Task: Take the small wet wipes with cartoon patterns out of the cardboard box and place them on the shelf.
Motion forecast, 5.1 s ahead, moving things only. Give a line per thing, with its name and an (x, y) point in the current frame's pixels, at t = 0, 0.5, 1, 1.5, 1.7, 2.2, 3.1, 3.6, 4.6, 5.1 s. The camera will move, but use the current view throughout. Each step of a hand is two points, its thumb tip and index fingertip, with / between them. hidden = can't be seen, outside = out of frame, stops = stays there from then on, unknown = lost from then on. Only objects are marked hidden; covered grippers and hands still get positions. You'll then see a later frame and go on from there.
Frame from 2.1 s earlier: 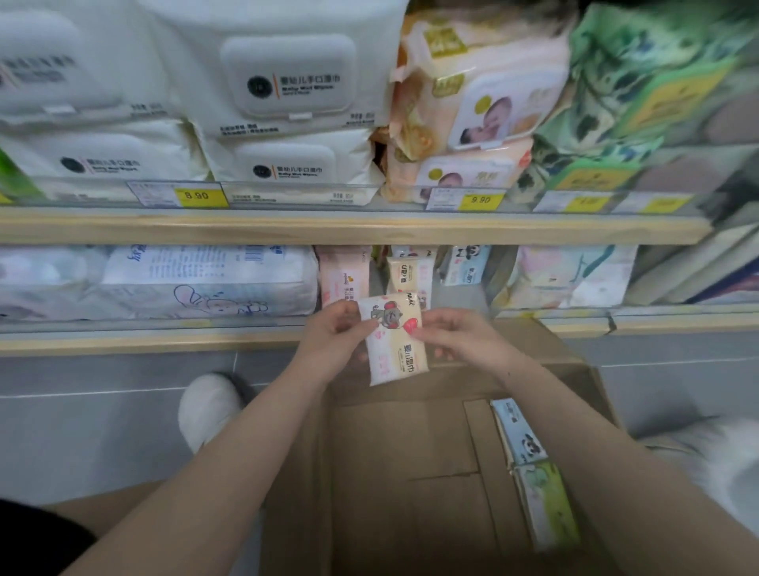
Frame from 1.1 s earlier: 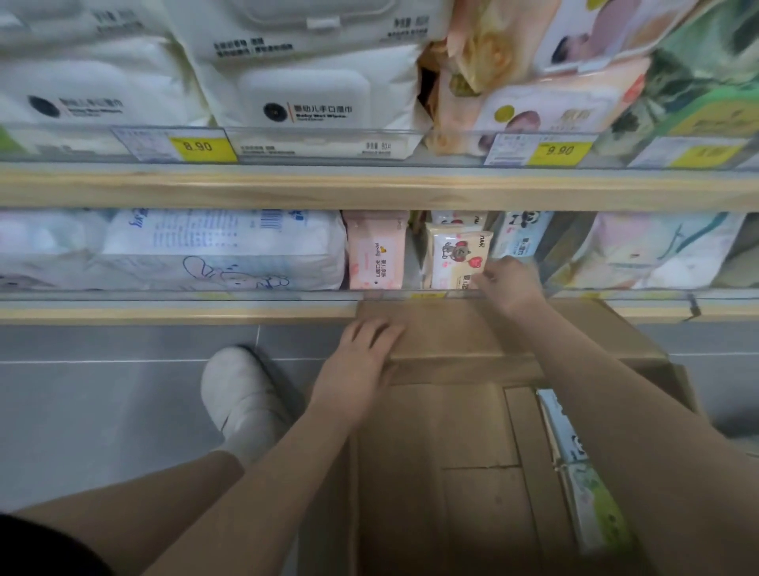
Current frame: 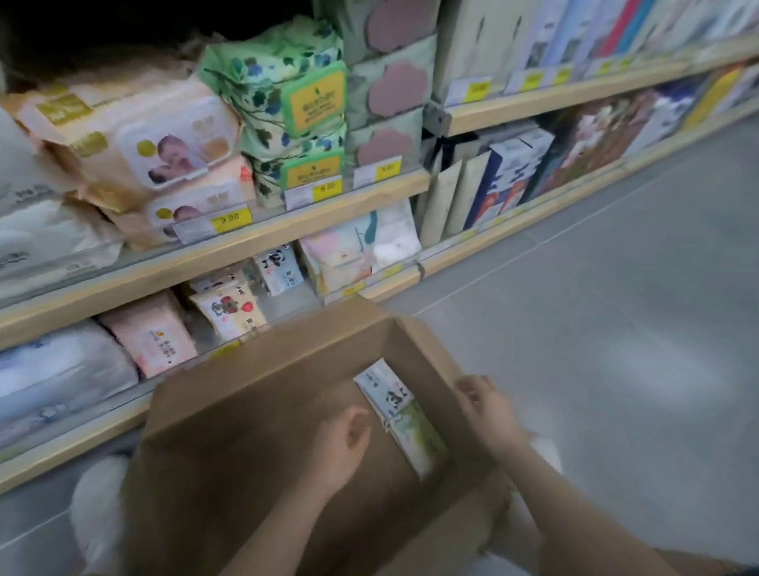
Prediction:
small green dinosaur wipes pack: (417, 438) (423, 436) (401, 449) (306, 431) (304, 436) (301, 422) (225, 353) (222, 349) (288, 274) (289, 277)
small blue panda wipes pack: (383, 388) (383, 388) (383, 388) (381, 381) (382, 384) (377, 375) (286, 283) (284, 273) (265, 272) (265, 272)
open cardboard box: (314, 451) (310, 441) (298, 460) (332, 478) (332, 478) (332, 478) (332, 478) (332, 478) (340, 456) (339, 453)
left hand: (369, 429)/(371, 413) (415, 435)/(400, 427) (392, 456)/(385, 452) (298, 435)/(290, 429) (295, 437)/(286, 431) (294, 424)/(286, 416) (205, 353)/(197, 347) (205, 344)/(200, 339) (274, 290)/(275, 283) (290, 297)/(279, 292)
right hand: (457, 395)/(456, 390) (467, 390)/(457, 390) (464, 395)/(462, 391) (382, 402)/(389, 383) (373, 403)/(390, 377) (370, 398)/(387, 357) (274, 306)/(297, 270) (277, 302)/(299, 266) (369, 307)/(369, 305) (366, 316)/(369, 316)

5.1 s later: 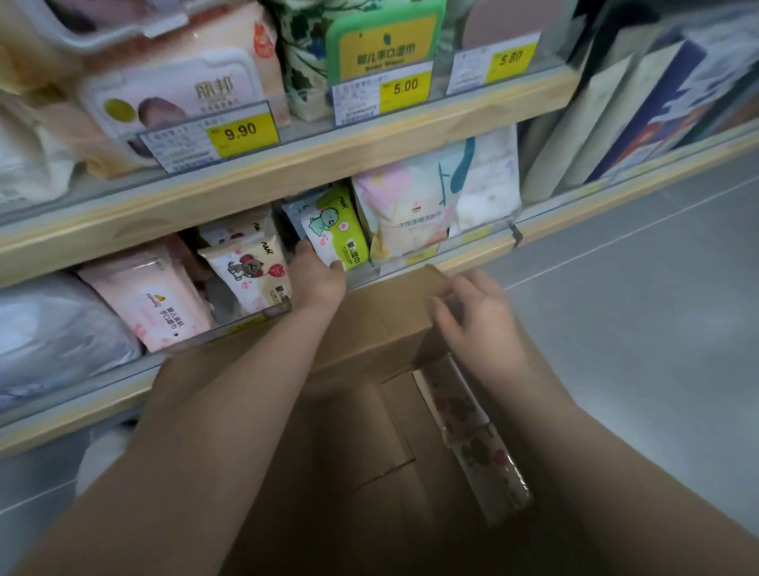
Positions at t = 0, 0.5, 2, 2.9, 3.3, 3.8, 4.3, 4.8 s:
small green dinosaur wipes pack: (332, 230) (319, 216) stops
small cream cartoon wipes pack: (491, 473) (491, 473) (350, 438) (343, 431) (318, 411) (227, 346) (200, 333) (293, 287)
small cream cartoon wipes pack: (449, 398) (449, 398) (448, 396) (442, 417) (447, 372) (373, 245) (332, 243) (305, 228)
open cardboard box: (379, 457) (363, 471) (381, 460) stops
left hand: (332, 259)/(317, 250) (420, 365)/(417, 338) (333, 444)/(332, 432) (327, 435)/(326, 424) (293, 415)/(294, 400) (192, 349)/(191, 340) (175, 336)/(169, 327) (265, 296)/(258, 274)
right hand: (437, 302)/(441, 301) (548, 392)/(550, 369) (463, 418)/(464, 398) (440, 434)/(455, 418) (457, 401)/(463, 386) (389, 260)/(389, 248) (359, 251)/(364, 236) (318, 287)/(316, 279)

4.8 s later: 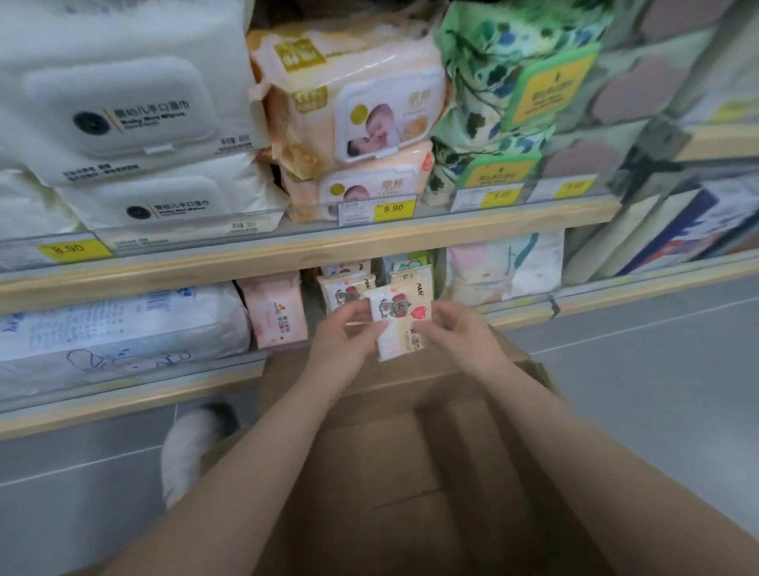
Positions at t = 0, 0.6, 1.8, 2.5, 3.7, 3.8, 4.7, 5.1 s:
small cream cartoon wipes pack: (398, 318) (409, 290) (409, 283) (415, 289) stops
left hand: (383, 321)/(384, 305) (412, 317)/(392, 289) (397, 293)/(379, 266) (400, 306)/(395, 292) (358, 307)/(339, 267) (357, 305)/(320, 264) (343, 334)/(326, 307) (284, 347)/(279, 322)
right hand: (416, 321)/(413, 315) (427, 296)/(428, 297) (423, 292)/(418, 286) (438, 309)/(432, 290) (368, 305)/(369, 258) (371, 309)/(379, 254) (376, 318)/(373, 287) (301, 321)/(301, 313)

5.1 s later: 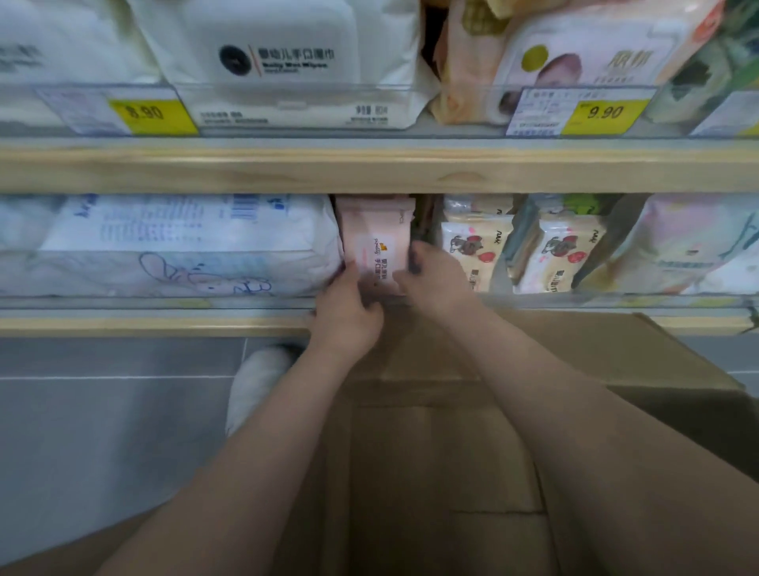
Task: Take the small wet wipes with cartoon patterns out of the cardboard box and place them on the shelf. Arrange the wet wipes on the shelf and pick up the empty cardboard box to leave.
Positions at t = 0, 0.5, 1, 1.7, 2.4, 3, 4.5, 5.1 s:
left hand: (378, 300)/(374, 268) (364, 296)/(348, 249) (364, 300)/(358, 260) (654, 134)/(667, 35) outside outside unknown
right hand: (402, 272)/(401, 262) (389, 255)/(395, 248) (393, 258)/(402, 233) outside/(751, 120) outside outside unknown

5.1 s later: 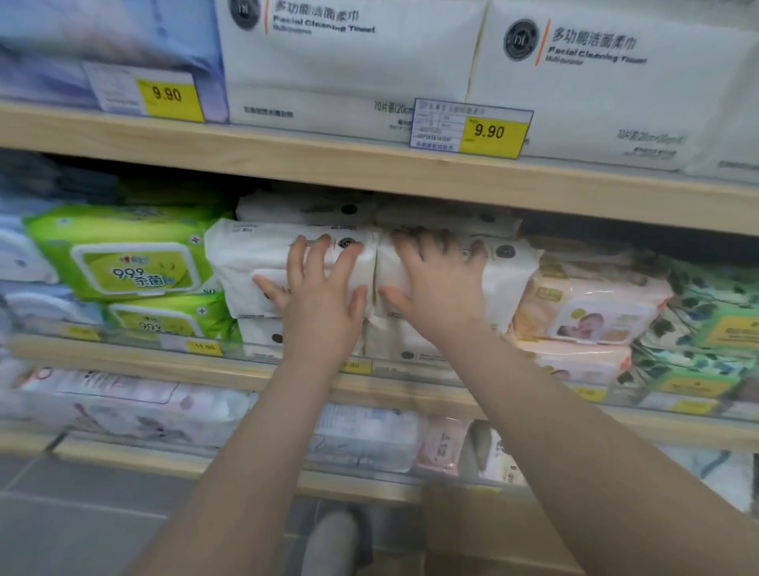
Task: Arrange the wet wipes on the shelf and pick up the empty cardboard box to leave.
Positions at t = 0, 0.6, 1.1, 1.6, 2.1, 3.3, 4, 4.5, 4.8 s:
open cardboard box: (498, 540) (498, 540) (498, 540) (498, 540) (498, 540) (498, 540) outside outside outside
large white baby wipes pack: (291, 271) (311, 263) (302, 257) (307, 268) stops
large lime green wipes pack: (130, 253) (130, 253) (130, 253) (141, 248) (166, 241) (166, 316) stops
left hand: (360, 287)/(357, 249) (292, 301)/(220, 249) (210, 290)/(149, 255) (116, 272)/(37, 218) (145, 256)/(93, 205) (520, 384)/(511, 319) outside outside/(533, 496) (654, 469)/(629, 318)
right hand: (385, 286)/(401, 237) (323, 286)/(338, 245) (278, 266)/(299, 223) (165, 254)/(166, 215) (212, 283)/(197, 229) (621, 399)/(614, 342) outside outside unknown

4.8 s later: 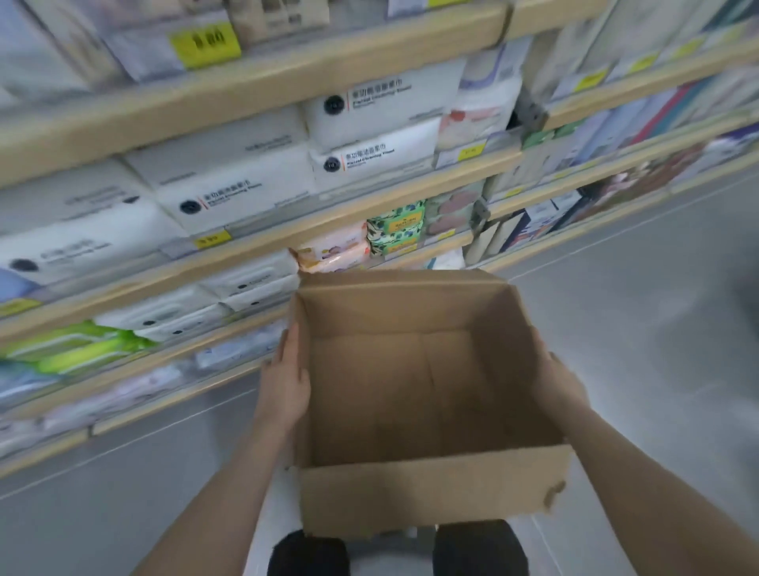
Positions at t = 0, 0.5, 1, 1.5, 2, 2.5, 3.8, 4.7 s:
open cardboard box: (421, 398) (435, 440) (657, 347) outside outside outside outside outside
left hand: (297, 369)/(289, 320) (305, 333)/(314, 271) (495, 241)/(518, 176) (677, 142)/(708, 78) (743, 119)/(751, 69) outside outside outside
right hand: (539, 374)/(539, 324) (609, 471)/(627, 395) outside outside outside outside outside outside

